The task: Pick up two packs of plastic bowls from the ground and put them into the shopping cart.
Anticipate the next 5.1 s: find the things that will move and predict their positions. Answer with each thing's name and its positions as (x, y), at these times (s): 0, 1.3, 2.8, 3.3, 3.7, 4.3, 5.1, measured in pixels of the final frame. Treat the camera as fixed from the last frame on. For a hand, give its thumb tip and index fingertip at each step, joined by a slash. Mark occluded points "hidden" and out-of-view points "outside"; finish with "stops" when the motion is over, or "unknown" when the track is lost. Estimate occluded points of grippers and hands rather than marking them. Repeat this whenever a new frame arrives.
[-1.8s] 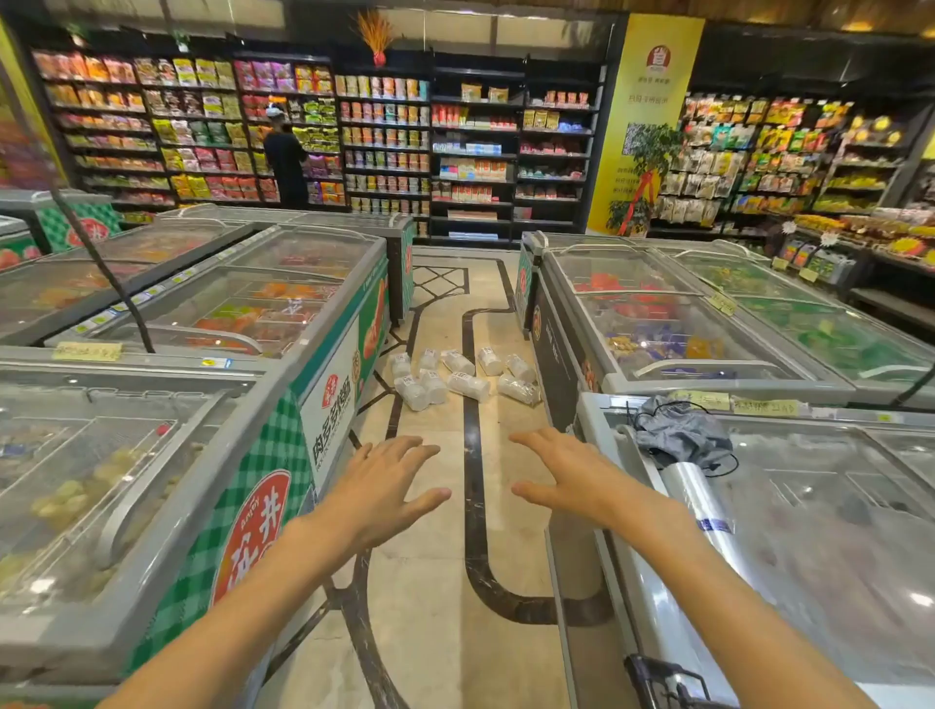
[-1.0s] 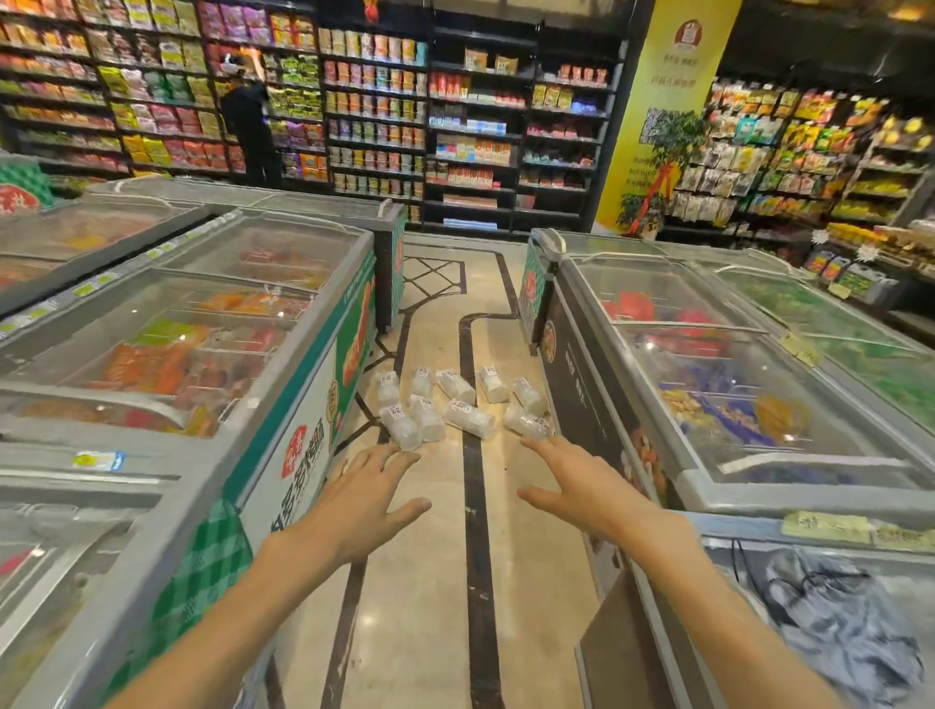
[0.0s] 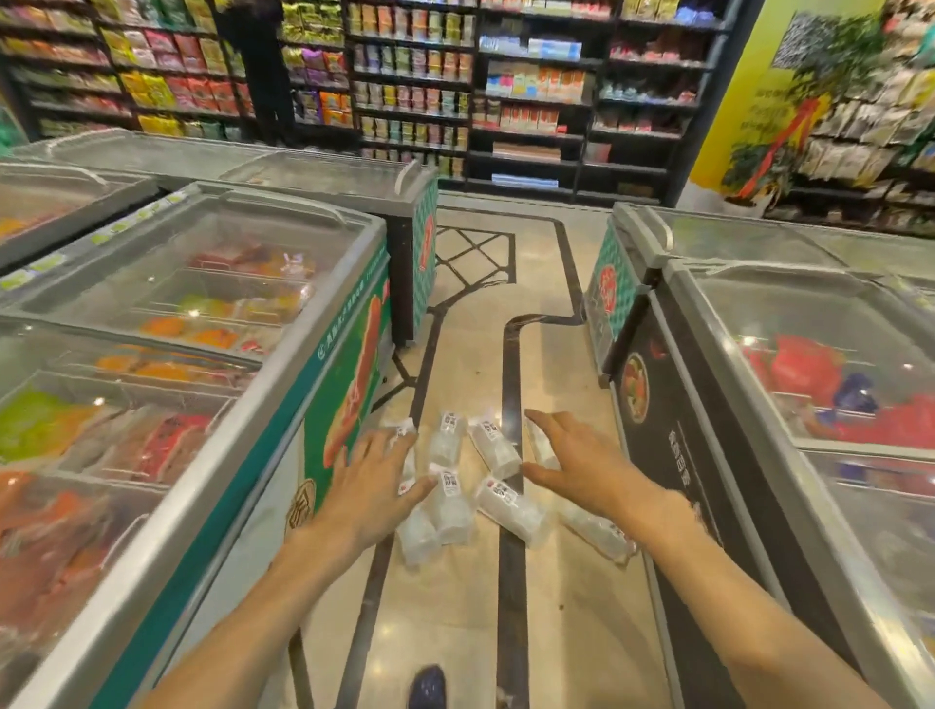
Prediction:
clear pack of plastic bowls: (416, 534) (416, 534) (393, 532) (405, 477) (433, 380) (571, 327) outside
clear pack of plastic bowls: (449, 504) (449, 504) (443, 502) (452, 459) (486, 374) (647, 366) hidden
left hand: (435, 473)/(413, 427) (426, 481)/(393, 473) (409, 514)/(376, 505) (420, 462)/(386, 449) (451, 369)/(417, 348) (591, 321)/(582, 278) unknown
right hand: (520, 465)/(527, 408) (446, 447)/(445, 435) (427, 502)/(450, 476) (439, 455)/(460, 428) (471, 363)/(498, 336) (626, 328)/(703, 316) unknown

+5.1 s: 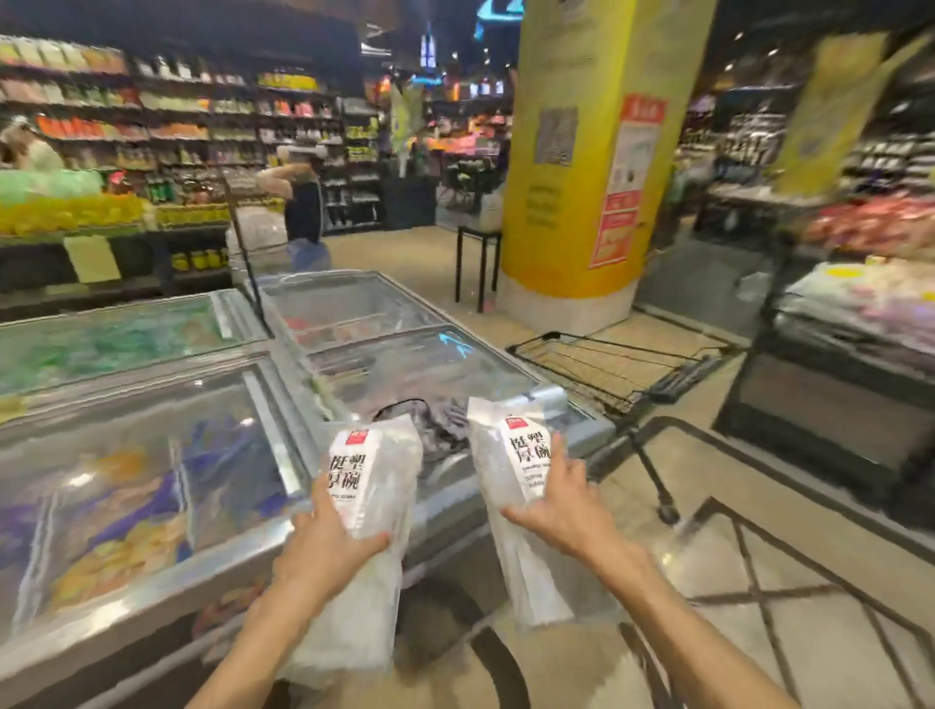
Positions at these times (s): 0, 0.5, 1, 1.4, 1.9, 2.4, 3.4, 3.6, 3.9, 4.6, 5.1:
clear pack of plastic bowls: (358, 541) (659, 429) (803, 381) (850, 340) (809, 295) (704, 270) (647, 319) (636, 328) (621, 349) (599, 406) (597, 409)
clear pack of plastic bowls: (533, 512) (811, 473) outside outside (900, 303) (750, 260) (630, 281) (615, 293) (597, 317) (579, 361) (579, 371)
left hand: (396, 535)/(325, 469) (696, 434)/(649, 371) (837, 380)/(801, 336) (882, 338)/(845, 303) (832, 289)/(796, 266) (715, 263)/(681, 253) (630, 323)/(630, 334) (619, 334)/(626, 344) (605, 353)/(617, 368) (584, 408)/(598, 422) (582, 409)/(597, 428)
right hand: (498, 500)/(563, 428) (780, 443)/(866, 412) (926, 390)/outside outside (878, 286)/(919, 267) (744, 255)/(749, 236) (628, 292)/(598, 274) (612, 305)/(585, 286) (599, 328)/(569, 315) (584, 369)/(556, 356) (584, 382)/(555, 369)

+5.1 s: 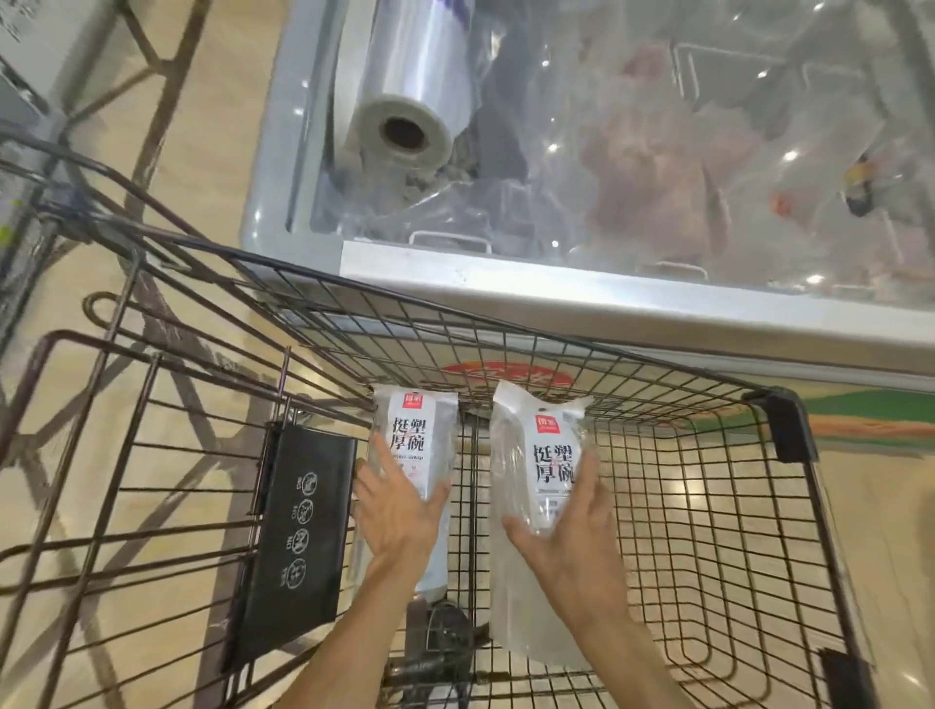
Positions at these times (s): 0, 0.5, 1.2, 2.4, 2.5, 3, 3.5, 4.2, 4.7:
clear pack of plastic bowls: (408, 490) (404, 488) (390, 573) hidden hidden hidden hidden hidden hidden
clear pack of plastic bowls: (544, 523) (498, 499) (530, 584) hidden hidden hidden hidden hidden hidden
left hand: (455, 483)/(372, 433) (441, 486)/(374, 433) (433, 436)/(380, 315) unknown
right hand: (502, 517)/(601, 445) (451, 496)/(547, 451) (528, 466)/(565, 355) unknown

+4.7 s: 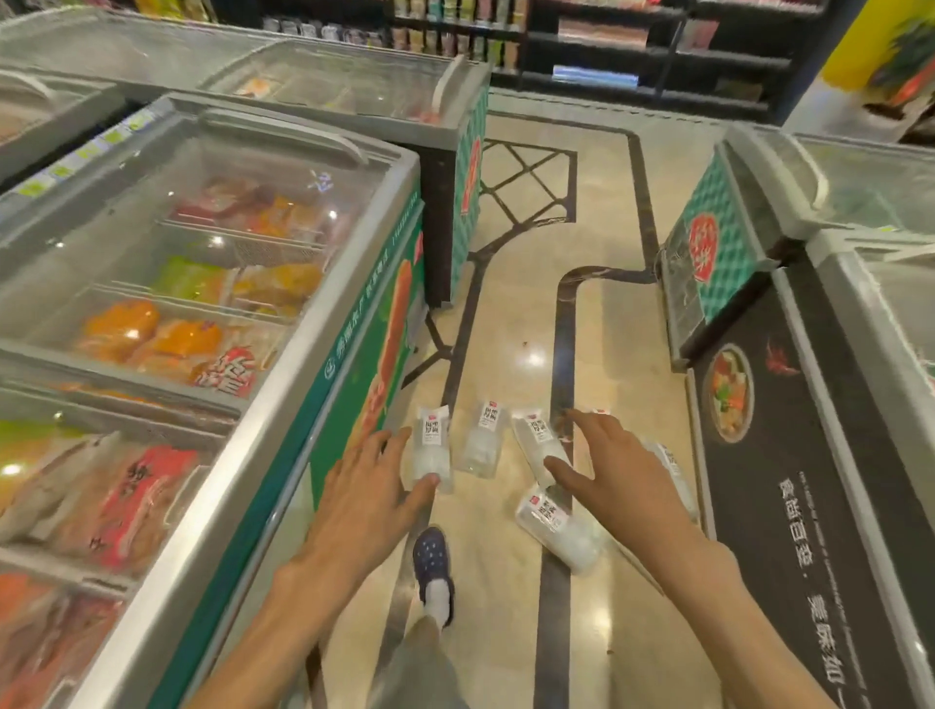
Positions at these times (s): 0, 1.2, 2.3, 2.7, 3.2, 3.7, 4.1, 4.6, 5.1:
clear pack of plastic bowls: (431, 447) (431, 447) (415, 471) (418, 461) (454, 397) (567, 318) (771, 448) outside hidden
clear pack of plastic bowls: (484, 439) (484, 439) (483, 431) (483, 431) (518, 394) (648, 369) (877, 612) hidden hidden
left hand: (435, 473)/(407, 420) (456, 438)/(418, 422) (433, 462)/(399, 446) (434, 451)/(402, 434) (470, 392)/(439, 361) (592, 319)/(573, 264) (810, 474)/(844, 381) unknown
right hand: (549, 457)/(566, 411) (484, 418)/(492, 405) (463, 429)/(494, 411) (467, 428)/(492, 407) (502, 380)/(530, 353) (635, 343)/(702, 328) (882, 553)/outside unknown

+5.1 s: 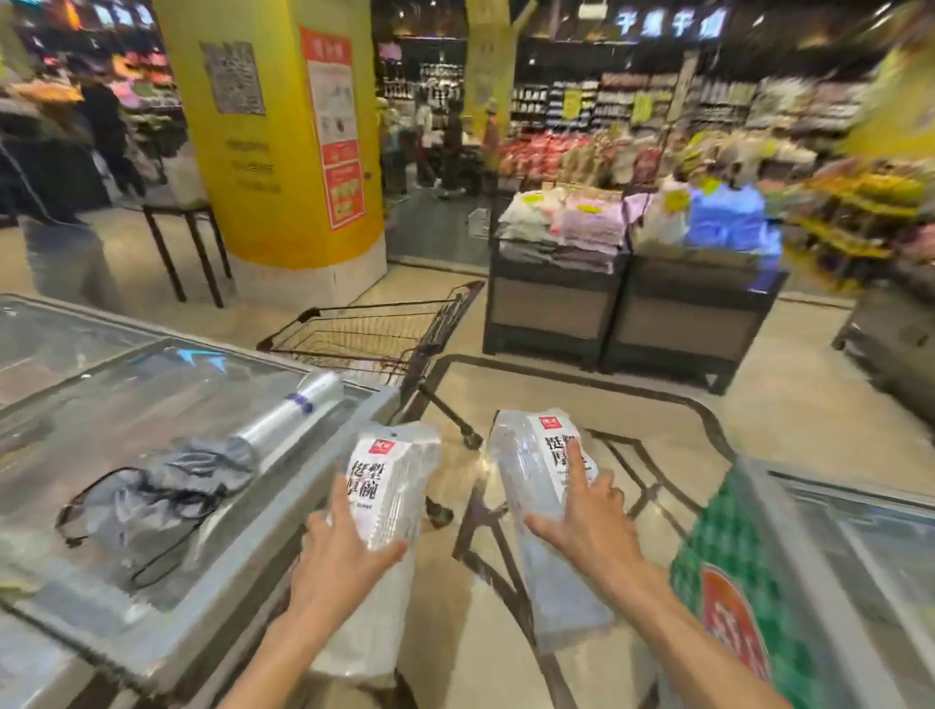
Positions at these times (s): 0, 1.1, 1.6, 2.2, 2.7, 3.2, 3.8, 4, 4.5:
clear pack of plastic bowls: (375, 548) (554, 256) (513, 216) (417, 212) (397, 241) (379, 260) (330, 291) (322, 310) (324, 347)
clear pack of plastic bowls: (552, 526) (617, 263) (557, 217) (434, 202) (366, 226) (331, 265) (300, 302) (299, 304) (300, 321)
left hand: (412, 541)/(341, 468) (565, 261)/(538, 234) (522, 217)/(495, 199) (418, 208)/(390, 207) (387, 242)/(377, 249) (366, 270)/(369, 277) (321, 305)/(333, 316) (314, 323)/(325, 335) (315, 358)/(328, 367)
right hand: (523, 510)/(579, 438) (602, 254)/(629, 231) (545, 211)/(562, 190) (432, 201)/(424, 181) (373, 225)/(346, 206) (337, 263)/(303, 249) (306, 298)/(272, 294) (305, 301)/(272, 295) (314, 312)/(281, 314)

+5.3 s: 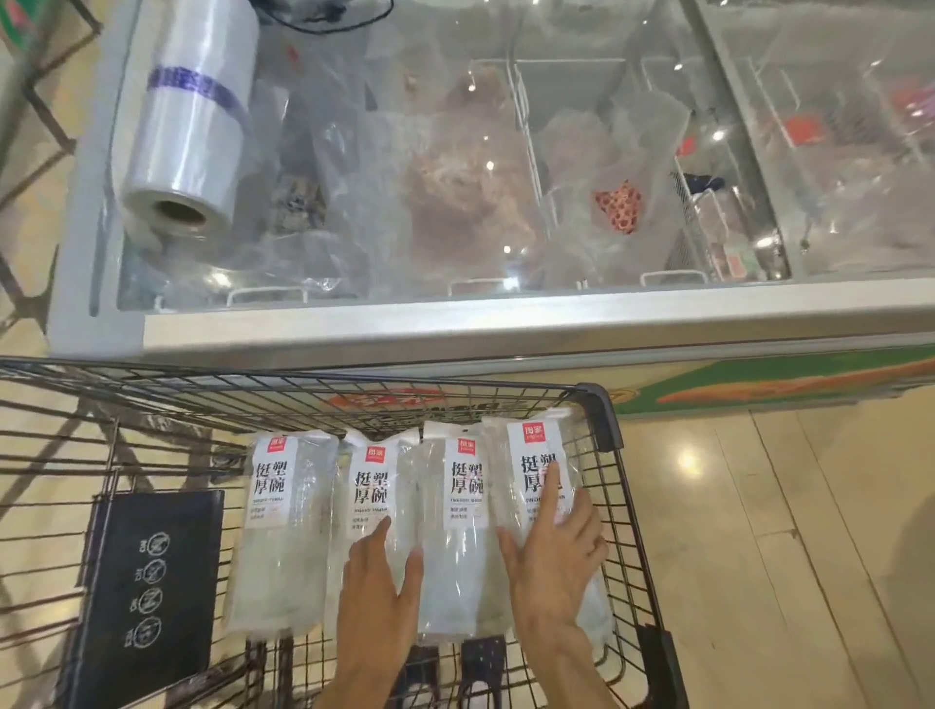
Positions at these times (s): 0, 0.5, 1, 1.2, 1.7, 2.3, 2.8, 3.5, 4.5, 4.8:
left hand: (415, 546)/(384, 512) (418, 554)/(399, 517) (416, 544)/(405, 505) (411, 550)/(400, 508) (295, 568)/(274, 511) unknown
right hand: (490, 537)/(558, 469) (493, 518)/(553, 458) (492, 514)/(521, 466) (493, 507)/(517, 463) (463, 517)/(483, 458) unknown

